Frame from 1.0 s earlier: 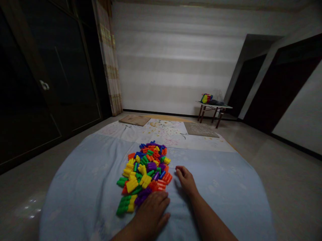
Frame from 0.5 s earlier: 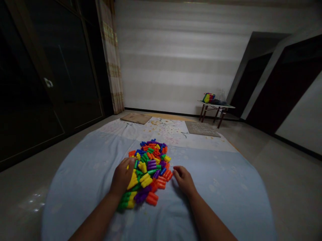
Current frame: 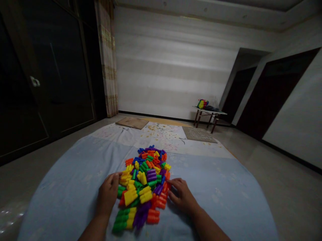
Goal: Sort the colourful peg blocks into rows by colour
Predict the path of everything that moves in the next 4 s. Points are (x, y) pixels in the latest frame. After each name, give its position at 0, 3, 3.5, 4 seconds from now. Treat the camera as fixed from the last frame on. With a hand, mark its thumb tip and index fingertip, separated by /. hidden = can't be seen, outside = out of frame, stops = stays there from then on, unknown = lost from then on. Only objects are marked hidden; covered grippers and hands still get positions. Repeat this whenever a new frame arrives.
left hand: (118, 175)/(122, 174) (113, 181)/(118, 180) stops
right hand: (169, 193)/(166, 182) (185, 186)/(181, 182) stops

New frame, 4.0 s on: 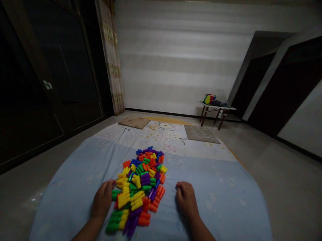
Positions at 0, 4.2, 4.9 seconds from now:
purple three-peg block: (145, 179) hidden (161, 186)
left hand: (112, 184)/(116, 184) (75, 183)/(84, 182) (111, 174)/(116, 175)
right hand: (180, 191)/(176, 187) (139, 175)/(142, 164) (164, 178)/(161, 173)

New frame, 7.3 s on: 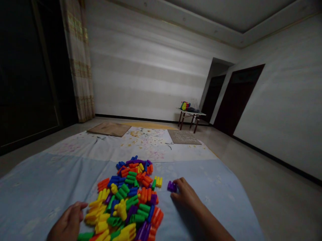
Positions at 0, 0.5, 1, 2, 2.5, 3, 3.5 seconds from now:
purple three-peg block: (172, 187) (168, 165) stops
yellow three-peg block: (159, 181) (159, 181) (159, 181) (172, 186) (173, 187) (165, 190) (167, 191)
green single-peg block: (154, 183) (154, 183) (154, 183) (167, 190) (165, 191) (153, 194) (149, 196)
right hand: (174, 195)/(173, 184) (171, 169)/(168, 164) (169, 167)/(168, 165) (172, 191)/(168, 180) (169, 192)/(166, 180) (158, 199)/(159, 182) (156, 201)/(158, 182)

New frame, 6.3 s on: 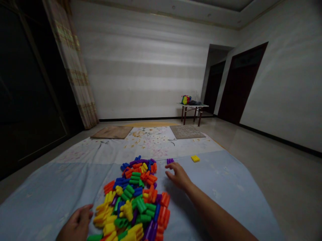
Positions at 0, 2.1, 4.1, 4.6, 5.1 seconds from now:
orange two-peg block: (152, 194) hidden (201, 172) (202, 173) (206, 173)

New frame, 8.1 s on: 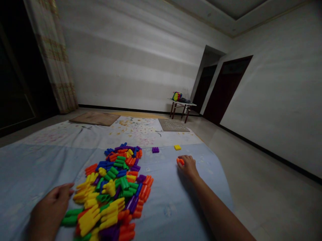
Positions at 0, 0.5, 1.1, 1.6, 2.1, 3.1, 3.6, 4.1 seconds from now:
purple two-peg block: (141, 179) (141, 179) (141, 179) (141, 180) (152, 164) (162, 150) stops
right hand: (179, 162)/(178, 159) (156, 184)/(152, 176) (154, 187)/(148, 180) (147, 182)/(144, 175) (154, 165)/(153, 163) (162, 152)/(163, 149) (165, 154)/(163, 150) (149, 157)/(145, 152)

